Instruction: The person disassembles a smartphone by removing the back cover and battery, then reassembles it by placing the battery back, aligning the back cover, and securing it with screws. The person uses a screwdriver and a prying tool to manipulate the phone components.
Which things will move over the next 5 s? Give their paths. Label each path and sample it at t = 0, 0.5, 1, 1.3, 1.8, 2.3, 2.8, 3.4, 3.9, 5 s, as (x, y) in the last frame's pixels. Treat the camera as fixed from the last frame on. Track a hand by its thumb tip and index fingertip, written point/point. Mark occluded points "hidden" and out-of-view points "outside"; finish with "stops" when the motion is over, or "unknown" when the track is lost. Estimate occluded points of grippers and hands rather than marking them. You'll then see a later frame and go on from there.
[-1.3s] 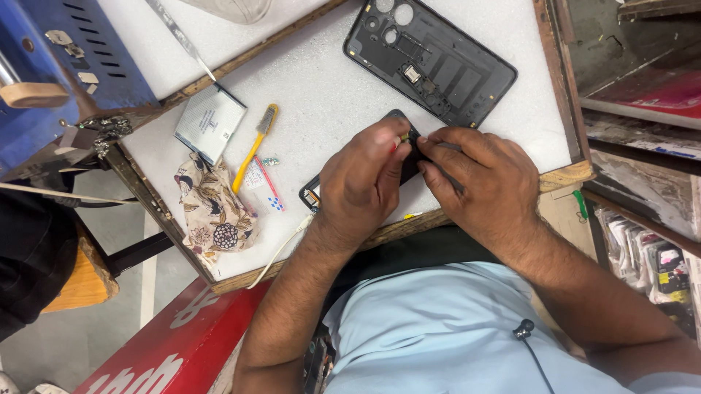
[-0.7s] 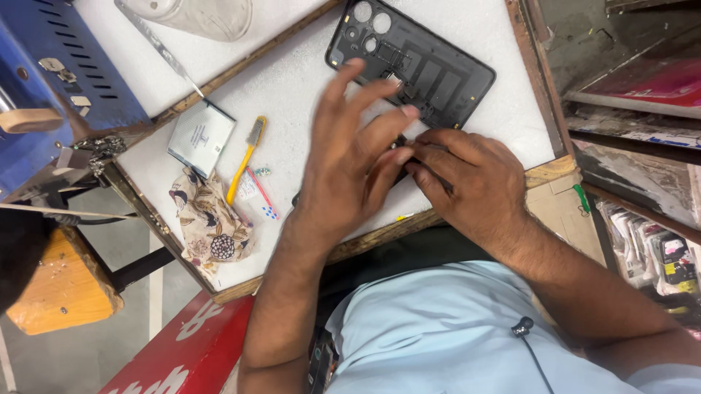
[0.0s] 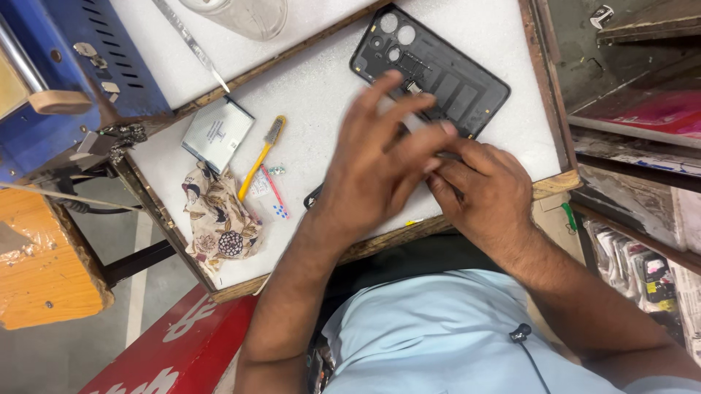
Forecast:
red-handled screwdriver: hidden hidden hidden (398, 122) (417, 57) (345, 199) (337, 227) (368, 247) (361, 181) hidden
left hand: (423, 160)/(437, 130) (428, 161)/(427, 131) (424, 166)/(424, 142) (406, 125)/(396, 84) (429, 62)/(405, 9) (362, 202)/(303, 179) (356, 227)/(300, 212) (389, 239)/(346, 254) (378, 175)/(342, 175) (379, 192)/(408, 179)
right hand: (431, 177)/(434, 158) (429, 178)/(433, 162) (424, 183)/(427, 168) (431, 177)/(435, 164) (460, 161)/(457, 148) (423, 201)/(425, 173) (403, 214)/(402, 205) (403, 214)/(402, 205) (427, 187)/(428, 161) (448, 109)/(443, 98)

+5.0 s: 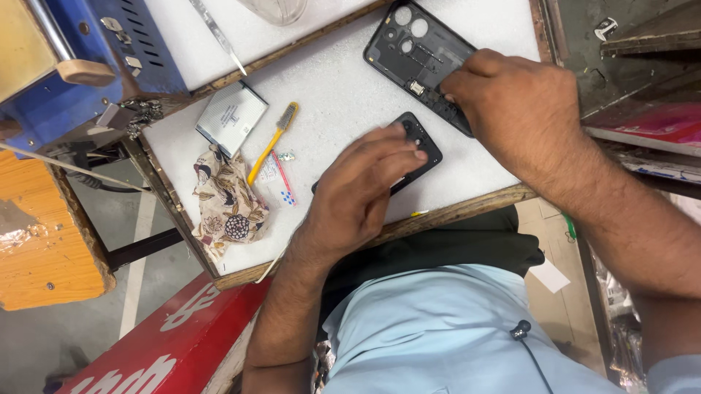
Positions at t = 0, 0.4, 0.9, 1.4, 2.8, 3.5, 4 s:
left hand: (389, 171)/(420, 154) (395, 160)/(398, 139) (393, 162)/(400, 147) (394, 168)/(372, 147) (411, 175)/(370, 160) (411, 183)/(439, 165) (410, 193)/(447, 177)
right hand: (456, 95)/(452, 85) (476, 87)/(482, 73) (454, 162)/(458, 155) (431, 187)/(443, 174) (459, 158)/(452, 128) (437, 168)/(440, 142) (443, 164)/(441, 145)

